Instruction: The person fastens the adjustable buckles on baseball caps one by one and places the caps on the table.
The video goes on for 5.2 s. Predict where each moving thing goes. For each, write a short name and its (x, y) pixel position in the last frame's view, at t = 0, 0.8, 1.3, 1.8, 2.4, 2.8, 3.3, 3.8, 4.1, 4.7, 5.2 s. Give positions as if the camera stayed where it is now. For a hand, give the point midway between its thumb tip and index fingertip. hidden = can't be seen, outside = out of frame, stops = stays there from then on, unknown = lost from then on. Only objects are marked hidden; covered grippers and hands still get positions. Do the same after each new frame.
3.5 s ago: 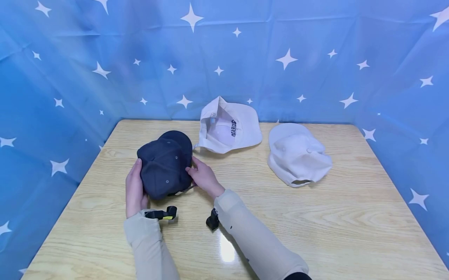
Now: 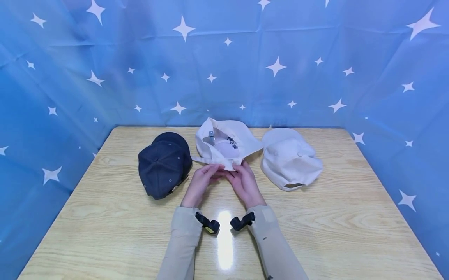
white cap with black lettering: (226, 144) (223, 144) (216, 144) (210, 142) (226, 141) (232, 142) (234, 149) stops
left hand: (225, 166) (215, 157) (209, 153) (206, 151) (210, 152) (213, 152) (216, 153) (213, 152) (203, 150) (205, 151) (213, 162)
right hand: (240, 160) (243, 161) (234, 165) (231, 163) (240, 157) (249, 160) (264, 154) (258, 153) (259, 153) stops

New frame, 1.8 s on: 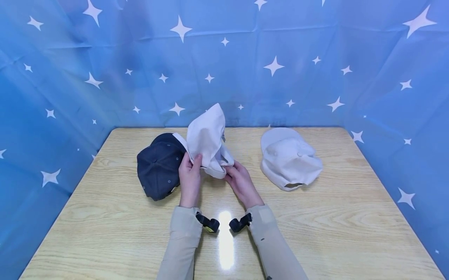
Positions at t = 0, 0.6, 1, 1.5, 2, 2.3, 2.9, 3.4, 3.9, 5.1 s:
white cap with black lettering: (209, 142) (225, 141) (230, 142) (233, 149) stops
left hand: (204, 151) (209, 152) (212, 153) (215, 153) (211, 152) (201, 151) (203, 151) (212, 162) (212, 159) (221, 157)
right hand: (230, 163) (239, 157) (248, 159) (262, 154) (257, 153) (258, 153) (259, 153) (261, 153) (264, 157) (261, 152)

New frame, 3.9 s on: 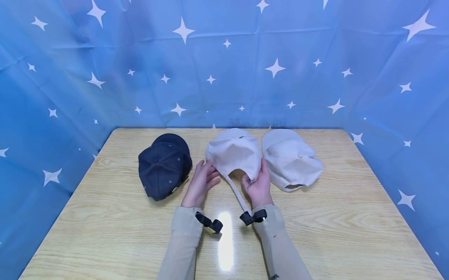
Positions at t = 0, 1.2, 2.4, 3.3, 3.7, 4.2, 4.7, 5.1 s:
white cap with black lettering: (234, 153) (232, 151) (229, 145) (227, 141) stops
left hand: (213, 160) (222, 157) (248, 181) (238, 170) (231, 166) stops
right hand: (265, 157) (262, 152) (252, 164) (260, 162) (258, 163) stops

